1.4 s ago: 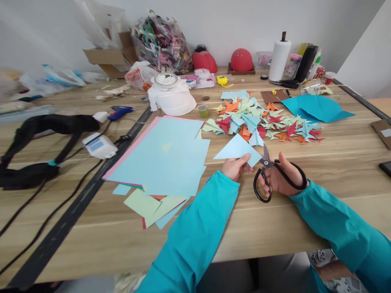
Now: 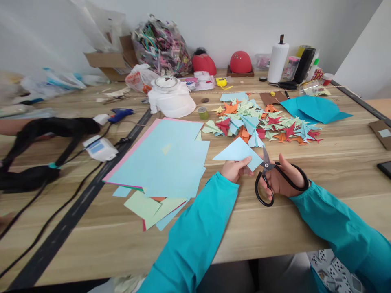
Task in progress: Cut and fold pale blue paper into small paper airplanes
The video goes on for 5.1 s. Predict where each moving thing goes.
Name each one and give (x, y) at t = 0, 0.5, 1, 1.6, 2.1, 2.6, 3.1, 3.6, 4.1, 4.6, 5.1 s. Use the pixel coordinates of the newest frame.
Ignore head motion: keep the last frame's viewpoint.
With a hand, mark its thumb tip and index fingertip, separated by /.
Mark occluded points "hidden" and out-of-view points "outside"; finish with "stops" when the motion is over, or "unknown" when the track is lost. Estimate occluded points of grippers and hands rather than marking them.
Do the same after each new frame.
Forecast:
pale blue folded paper: (239, 152) (237, 151) (241, 151) (246, 155) (243, 152) (249, 158) (249, 159) (246, 157) (252, 161) (249, 159) (254, 163)
left hand: (255, 157)/(255, 158) (253, 157)/(252, 157) (247, 151)/(245, 153) (252, 154)/(252, 157) (249, 153)/(247, 155) (255, 159)/(257, 158) (251, 153)/(253, 156) (248, 152)/(248, 154) (255, 156)/(258, 157) (251, 154)/(254, 153) (256, 158)/(259, 157)
right hand: (276, 153)/(263, 175) (278, 150)/(252, 167) (278, 151)/(252, 167) (279, 150)/(265, 173) (280, 149)/(255, 163) (279, 151)/(255, 168) (278, 151)/(254, 164) (282, 149)/(253, 160) (280, 150)/(255, 166) stops

